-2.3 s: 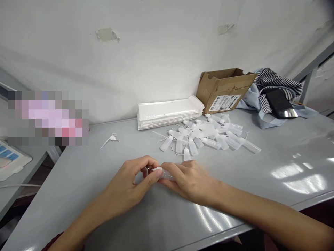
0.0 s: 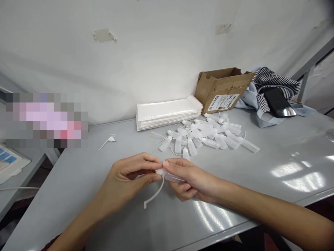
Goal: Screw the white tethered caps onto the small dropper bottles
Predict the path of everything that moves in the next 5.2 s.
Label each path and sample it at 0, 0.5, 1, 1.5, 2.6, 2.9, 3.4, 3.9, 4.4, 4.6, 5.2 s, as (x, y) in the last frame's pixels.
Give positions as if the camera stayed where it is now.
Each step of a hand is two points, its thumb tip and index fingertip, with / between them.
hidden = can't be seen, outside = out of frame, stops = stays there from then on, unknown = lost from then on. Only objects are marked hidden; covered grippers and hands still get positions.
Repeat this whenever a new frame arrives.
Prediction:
left hand: (160, 175)/(165, 171) (161, 166)/(158, 180) (161, 175)/(163, 180) (162, 166)/(159, 178) (160, 174)/(168, 168) (161, 168)/(160, 173) (163, 168)/(160, 177) (162, 175)/(166, 172) (162, 169)/(151, 189) (163, 173)/(155, 188) (162, 171)/(156, 182)
right hand: (162, 163)/(170, 175) (158, 173)/(164, 175) (161, 158)/(170, 173) (163, 156)/(171, 173) (163, 158)/(174, 176) (160, 164)/(169, 175) (159, 165)/(169, 175) (162, 156)/(171, 180) (160, 161)/(168, 184) (160, 160)/(171, 181) (165, 156)/(178, 176)

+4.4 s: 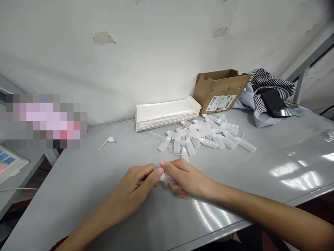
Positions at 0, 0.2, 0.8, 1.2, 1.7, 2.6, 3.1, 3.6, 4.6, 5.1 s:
small dropper bottle with white tethered cap: (168, 178) (168, 178) (167, 172) (167, 175) (172, 170) (172, 163) (171, 163) (170, 166) stops
left hand: (161, 168)/(150, 188) (162, 172)/(154, 188) (161, 171)/(155, 182) (160, 176)/(160, 182) (151, 160)/(157, 151) (149, 157)/(149, 157) (149, 156)/(150, 159) (149, 156)/(152, 165) (149, 157)/(152, 166) (150, 158)/(154, 163)
right hand: (158, 161)/(167, 184) (159, 159)/(170, 181) (164, 156)/(176, 175) (164, 159)/(178, 177) (162, 158)/(172, 180) (165, 148)/(173, 172) (164, 149)/(173, 172) (162, 153)/(173, 177) (162, 154)/(173, 178) (162, 154)/(170, 176)

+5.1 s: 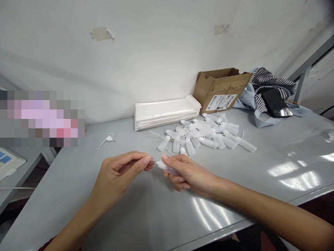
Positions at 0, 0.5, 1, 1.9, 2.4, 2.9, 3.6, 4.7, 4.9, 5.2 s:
small dropper bottle with white tethered cap: (168, 167) (167, 166) (166, 168) (166, 165) (167, 165) (165, 167) (165, 170) (153, 162) (149, 161) (149, 161)
left hand: (149, 158)/(152, 163) (149, 159)/(151, 160) (149, 162)/(150, 171) (151, 165)/(156, 157) (152, 167)/(161, 160) (148, 161)/(151, 164) (152, 163)/(155, 168) (143, 150)/(136, 160) (140, 147)/(138, 149) (140, 149)/(139, 146)
right hand: (161, 154)/(169, 177) (161, 155)/(168, 176) (162, 155)/(169, 176) (162, 153)/(168, 173) (162, 154)/(168, 173) (161, 158)/(168, 176) (160, 160)/(169, 176) (162, 160)/(160, 146) (162, 161)/(158, 148) (167, 158)/(165, 159)

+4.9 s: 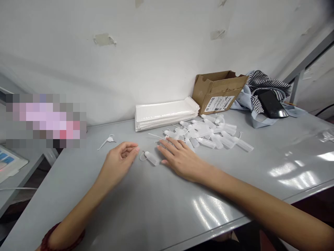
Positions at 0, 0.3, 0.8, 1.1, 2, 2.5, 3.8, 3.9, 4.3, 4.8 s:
small dropper bottle with white tethered cap: hidden hidden (174, 149) (167, 155) (171, 151) (167, 153) stops
small dropper bottle with white tethered cap: (163, 142) (163, 141) (159, 145) (152, 144) stops
left hand: (141, 147)/(139, 149) (140, 149)/(140, 146) (144, 156)/(148, 153) (147, 156)/(149, 147) (152, 159)/(152, 163) (149, 156)/(151, 162) stops
right hand: (162, 161)/(158, 148) (167, 158)/(165, 159) (172, 149)/(169, 150) (168, 148)/(169, 149) (171, 143)/(169, 147) (169, 149)/(164, 149) (167, 153)/(165, 151) stops

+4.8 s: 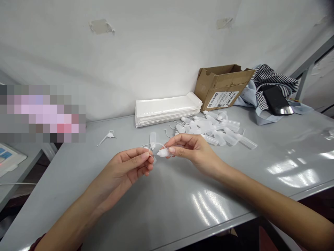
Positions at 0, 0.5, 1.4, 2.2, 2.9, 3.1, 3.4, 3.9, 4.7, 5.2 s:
small dropper bottle with white tethered cap: (168, 152) (168, 153) (167, 152) (166, 152) (167, 153) (168, 153) (168, 154) (166, 156) (166, 155) (137, 148)
left hand: (150, 153)/(152, 160) (152, 153)/(153, 160) (147, 151)/(149, 154) (149, 157)/(149, 154) (149, 158)/(150, 157) (148, 160)/(150, 158) (148, 160)/(151, 160) (150, 163)/(153, 165) (154, 161)/(156, 166) (121, 134)/(122, 142)
right hand: (168, 150)/(166, 148) (166, 152)/(166, 149) (167, 149)/(167, 147) (169, 148)/(167, 147) (167, 150)/(166, 149) (167, 151)/(166, 150) (166, 152)/(165, 151) (166, 154)/(164, 155) (167, 153)/(166, 152) (165, 147)/(157, 137)

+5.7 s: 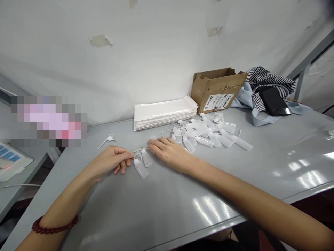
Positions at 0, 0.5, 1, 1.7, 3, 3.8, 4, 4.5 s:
small dropper bottle with white tethered cap: (141, 168) (123, 180) stops
small dropper bottle with white tethered cap: (153, 139) (148, 144) (163, 146) (157, 157) (158, 158) (158, 160) (158, 160) (158, 163)
left hand: (137, 154)/(133, 163) (131, 145)/(131, 148) (137, 152)/(142, 148) (141, 159)/(145, 161) (145, 162)/(148, 165) (147, 163)/(149, 161) (146, 163)/(149, 164) (146, 166)/(150, 169)
right hand: (158, 151)/(150, 148) (164, 149)/(153, 146) (166, 147)/(158, 139) (162, 153)/(151, 157) (162, 158)/(154, 159) (160, 158)/(153, 161) (160, 158)/(153, 161) (160, 163)/(153, 165)

